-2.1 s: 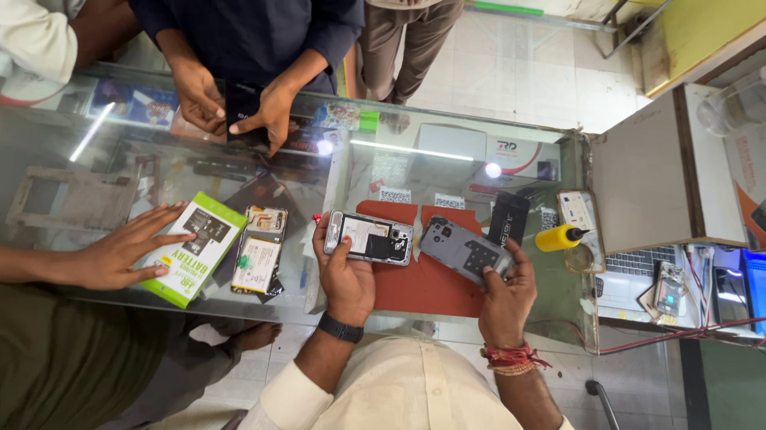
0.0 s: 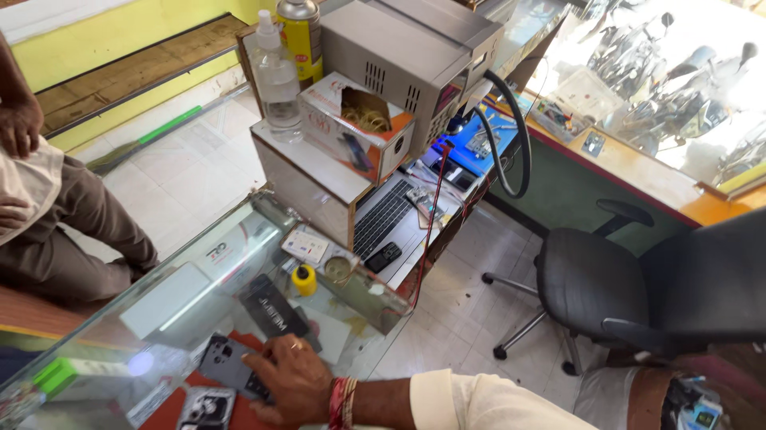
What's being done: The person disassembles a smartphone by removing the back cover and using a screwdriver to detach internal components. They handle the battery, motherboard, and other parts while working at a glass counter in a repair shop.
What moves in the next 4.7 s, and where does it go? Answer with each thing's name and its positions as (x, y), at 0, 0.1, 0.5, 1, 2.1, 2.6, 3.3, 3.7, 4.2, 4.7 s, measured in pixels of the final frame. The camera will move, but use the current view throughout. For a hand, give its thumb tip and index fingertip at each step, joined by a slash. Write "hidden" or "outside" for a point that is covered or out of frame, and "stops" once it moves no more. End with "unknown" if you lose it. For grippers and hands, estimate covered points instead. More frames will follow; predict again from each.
opened smartphone with exposed battery: (207, 410) (207, 410) outside outside stops
grey phone back cover: (235, 367) (235, 369) (243, 362) (202, 349) stops
yellow bottle with black nozzle: (304, 281) (304, 281) (304, 281) (304, 281) (269, 290) (114, 398) (115, 407) stops
right hand: (255, 406)/(247, 355) (247, 412)/(239, 363) (226, 402)/(221, 388) (217, 373)/(217, 362) (236, 324)/(249, 296) outside/(66, 422) outside outside (236, 412)/(233, 407) (245, 392)/(243, 349)

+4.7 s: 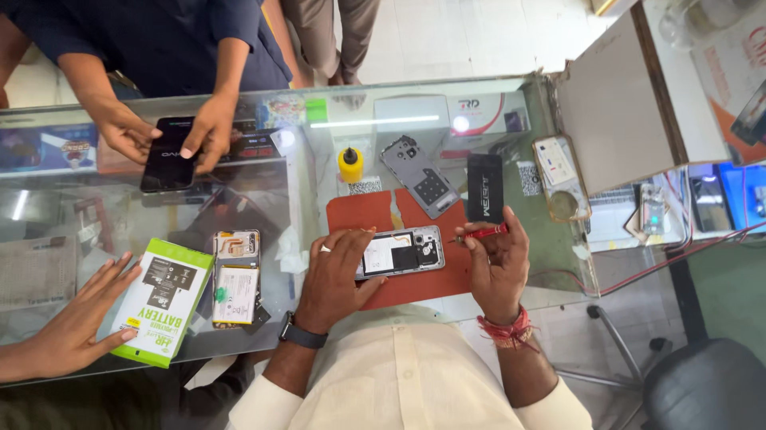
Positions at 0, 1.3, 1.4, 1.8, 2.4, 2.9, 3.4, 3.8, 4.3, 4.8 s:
opened smartphone with exposed battery: (395, 253) (383, 245) stops
red screwdriver: (481, 233) (417, 202) (416, 203) (409, 205) (404, 204) (398, 197) (394, 203) (387, 195) (394, 202) (400, 203)
left hand: (382, 280)/(371, 227) (368, 262)/(349, 213) (367, 261)/(349, 214) (364, 259)/(349, 215) (360, 258)/(349, 217) (354, 254)/(348, 215) (358, 257)/(348, 215) (358, 257)/(347, 215) (358, 259)/(348, 215) (362, 262)/(352, 219)
right hand: (473, 238)/(508, 207) (414, 210)/(426, 181) (412, 210)/(423, 182) (405, 211)/(411, 188) (398, 216)/(409, 192) (406, 205)/(403, 186) (395, 210)/(399, 189) (401, 206)/(393, 186) (402, 204)/(393, 186) (406, 213)/(401, 187)

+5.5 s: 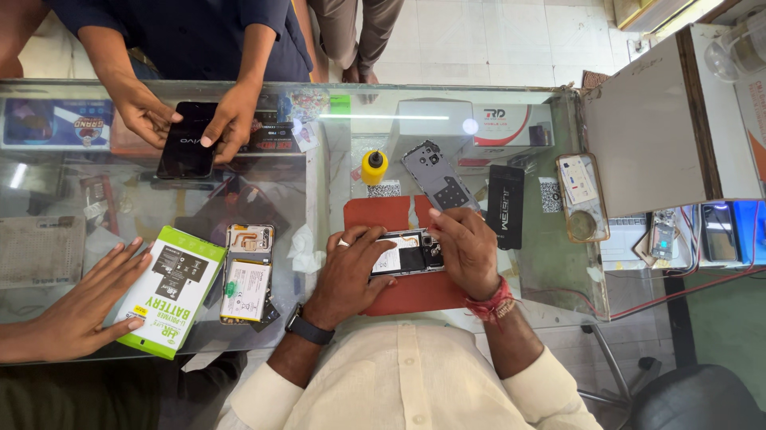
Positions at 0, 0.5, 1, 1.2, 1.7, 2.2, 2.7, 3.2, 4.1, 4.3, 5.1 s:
red screwdriver: (434, 229) (454, 224) (457, 229) (454, 230) (445, 228) (435, 227) (434, 227) (437, 227) (441, 227) (453, 219) (482, 252)
left hand: (394, 285)/(392, 243) (395, 285)/(393, 244) (397, 286)/(394, 246) (397, 286)/(395, 245) (395, 284)/(394, 244) (393, 283)/(392, 243) (394, 284)/(392, 243) (394, 283)/(392, 241) (393, 284)/(392, 240) (395, 283)/(391, 240) (439, 282)/(443, 275)
right hand: (437, 230)/(436, 208) (454, 229)/(462, 199) (458, 233)/(468, 206) (454, 233)/(461, 211) (440, 230)/(438, 217) (441, 226)/(438, 213) (442, 229)/(437, 214) (445, 226)/(439, 216) (442, 232)/(445, 206) (455, 224)/(466, 195) (483, 255)/(498, 229)

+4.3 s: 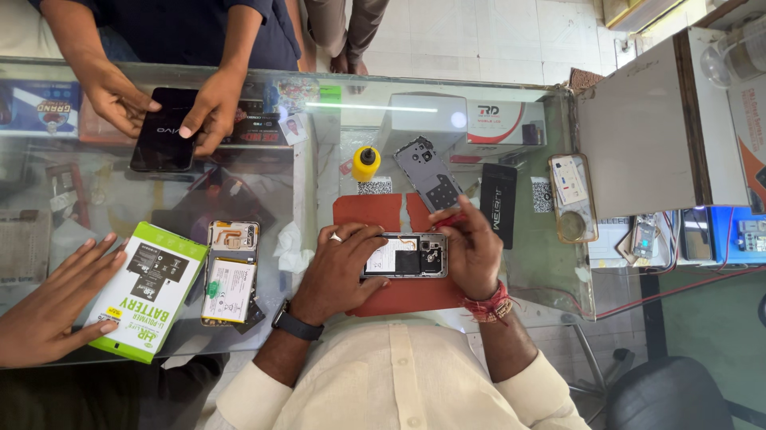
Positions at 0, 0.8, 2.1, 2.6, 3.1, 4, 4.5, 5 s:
red screwdriver: (448, 221) (475, 254) (493, 255) (474, 251) (465, 247) (463, 244) stops
left hand: (386, 285)/(383, 241) (433, 286)/(437, 278) (345, 272)/(337, 280) (344, 283)/(335, 292) (347, 282)/(338, 292) (377, 291)/(360, 242) (376, 288)/(355, 235) (377, 287)/(362, 234)
right hand: (449, 225)/(462, 197) (476, 258)/(491, 230) (481, 255)/(519, 235) (463, 249)/(490, 233) (462, 250)/(473, 235) (460, 243)/(469, 238) (457, 242)/(464, 231) (455, 238)/(465, 230)

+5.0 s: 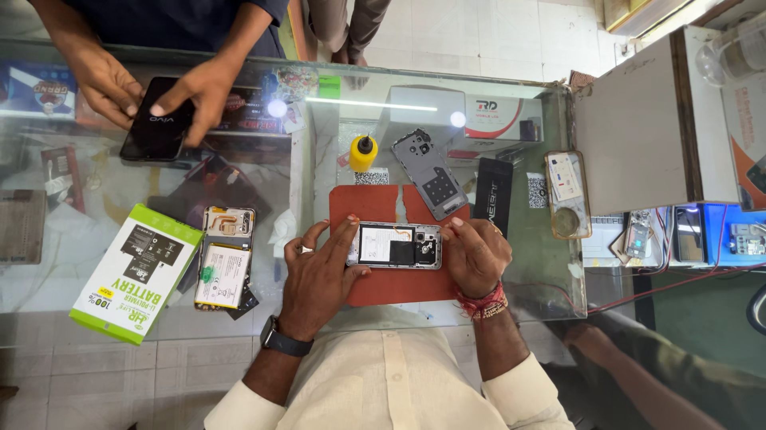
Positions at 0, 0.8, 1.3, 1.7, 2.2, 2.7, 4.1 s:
red screwdriver: (451, 225) (455, 222) (461, 229) (462, 231) (455, 246) (457, 244) (453, 240)
left hand: (368, 272)/(354, 219) (370, 271)/(356, 220) (370, 277)/(354, 223) (371, 279)/(355, 225) (375, 312)/(370, 286) (370, 333)/(372, 321) (348, 334)/(353, 316)
right hand: (446, 224)/(456, 216) (461, 225)/(463, 213) (459, 234)/(463, 217) (463, 235)/(466, 215) (453, 243)/(460, 228) stops

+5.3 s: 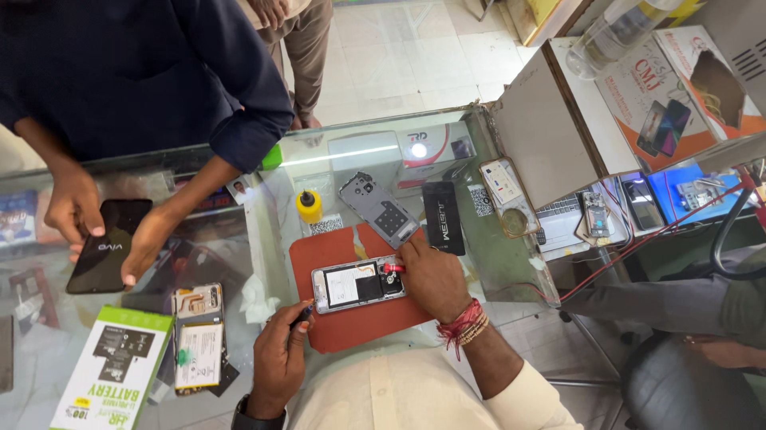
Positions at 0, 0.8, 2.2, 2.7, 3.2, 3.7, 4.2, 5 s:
red screwdriver: (393, 268) (407, 253) (444, 236) stops
dark screwdriver: (302, 317) (299, 308) (318, 298) (374, 297) (403, 247) (393, 251) (378, 253) (376, 250)
left hand: (303, 322)/(306, 303) (301, 314)/(304, 296) (323, 311)/(319, 297) (380, 317)/(375, 302) (356, 315)/(332, 260) (351, 312)/(328, 255) (350, 312)/(329, 254) unknown
right hand: (402, 265)/(404, 255) (403, 255)/(409, 246) (450, 245)/(451, 228) (392, 302)/(380, 284) (402, 255)/(422, 223) (390, 255)/(399, 229) (376, 254)/(377, 236) (378, 251)/(371, 235)

